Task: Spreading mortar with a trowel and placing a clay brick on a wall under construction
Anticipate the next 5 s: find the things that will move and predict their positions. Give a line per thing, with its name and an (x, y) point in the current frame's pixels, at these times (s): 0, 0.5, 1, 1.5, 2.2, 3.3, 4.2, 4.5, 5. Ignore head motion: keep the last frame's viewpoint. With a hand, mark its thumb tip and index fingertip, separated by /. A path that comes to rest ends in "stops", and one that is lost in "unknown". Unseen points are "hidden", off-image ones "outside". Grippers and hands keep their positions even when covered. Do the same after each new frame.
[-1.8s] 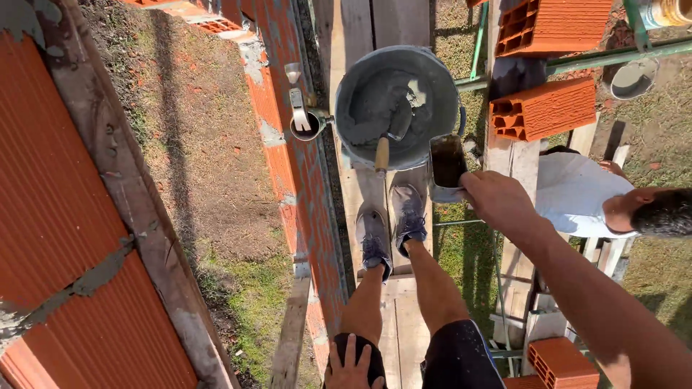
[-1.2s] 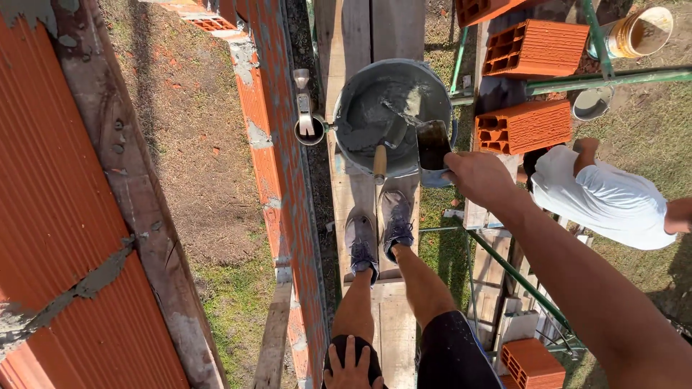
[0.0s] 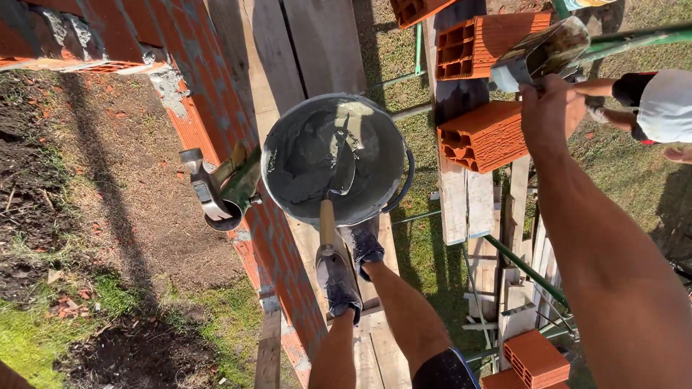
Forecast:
cut-open metal water can: (541, 56) (527, 48) stops
wooden-handled mason's trowel: (335, 190) (335, 190) (335, 192) (346, 165) (346, 201) (325, 179) (374, 160) (364, 149) (354, 182)
right hand: (525, 85)/(533, 89) (509, 89)/(529, 60) (323, 210)/(333, 205) (352, 193)/(358, 184) (371, 253)/(358, 220) (359, 215)/(351, 191) (401, 214)/(399, 190) (383, 184)/(380, 159) (360, 202)/(364, 211)

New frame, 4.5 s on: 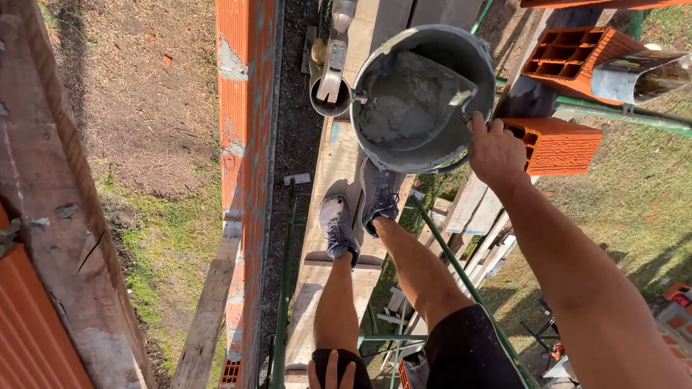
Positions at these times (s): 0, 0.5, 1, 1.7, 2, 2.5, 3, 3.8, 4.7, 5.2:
wooden-handled mason's trowel: (465, 99) (442, 126) (453, 90) (438, 140) (420, 139) (441, 125) (446, 129) (455, 115) (465, 82) (462, 162)
right hand: (471, 139)/(478, 115) (445, 146)/(438, 158) (486, 97)/(455, 103) (433, 163)/(439, 174) (431, 149)/(411, 157) (489, 135)/(461, 140) (446, 166)/(456, 161) (492, 128)/(470, 138) (484, 129)/(479, 102) (486, 224)/(483, 202)

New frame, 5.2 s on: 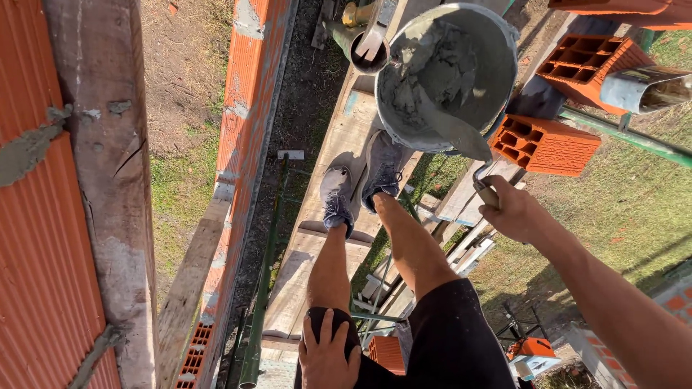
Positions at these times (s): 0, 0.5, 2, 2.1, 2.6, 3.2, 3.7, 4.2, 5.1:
wooden-handled mason's trowel: (471, 149) (455, 108) (465, 103) (463, 58) (433, 119) (434, 76) (486, 103) (451, 120) (480, 149)
right hand: (486, 209)/(485, 189) (458, 149)/(459, 150) (512, 145)/(512, 143) (486, 113)/(488, 85) (475, 151)/(467, 128) (464, 128)/(477, 137) (514, 148)/(507, 122) (451, 171)/(448, 149) (487, 204)/(484, 177)

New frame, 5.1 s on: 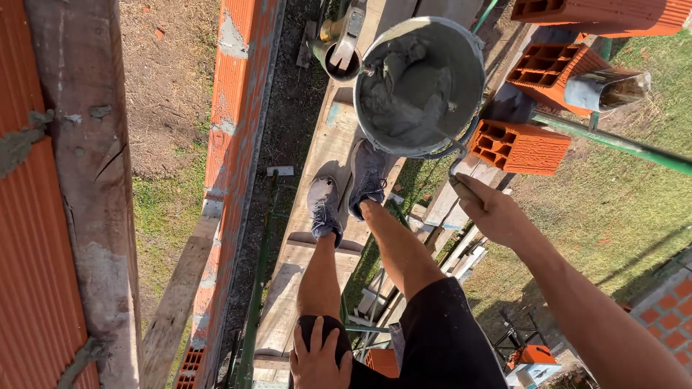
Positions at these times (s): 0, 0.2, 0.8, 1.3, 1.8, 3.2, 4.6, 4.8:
wooden-handled mason's trowel: (454, 149) (437, 157) (467, 89) (440, 133) (426, 130) (433, 115) (408, 78) (404, 114)
right hand: (464, 200)/(460, 175) (446, 188)/(440, 172) (475, 125)/(477, 113) (463, 169)/(457, 157) (441, 171)/(432, 159) (462, 122)/(447, 129) (420, 132)/(417, 115) (430, 165)/(423, 149)

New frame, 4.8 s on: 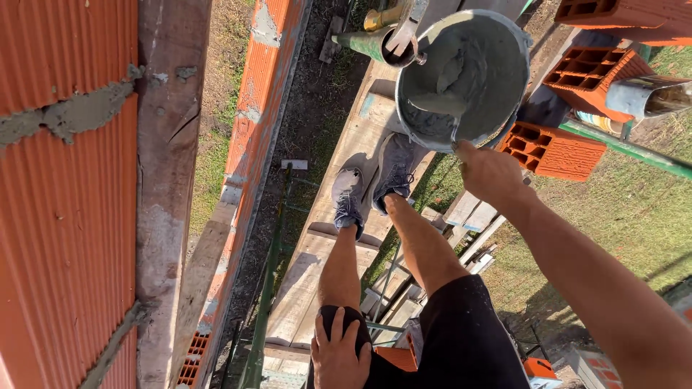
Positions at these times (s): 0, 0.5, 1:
wooden-handled mason's trowel: (448, 110) (415, 95) (487, 130)
right hand: (471, 163)/(464, 147) (433, 158)/(429, 125) (503, 163)/(509, 182)

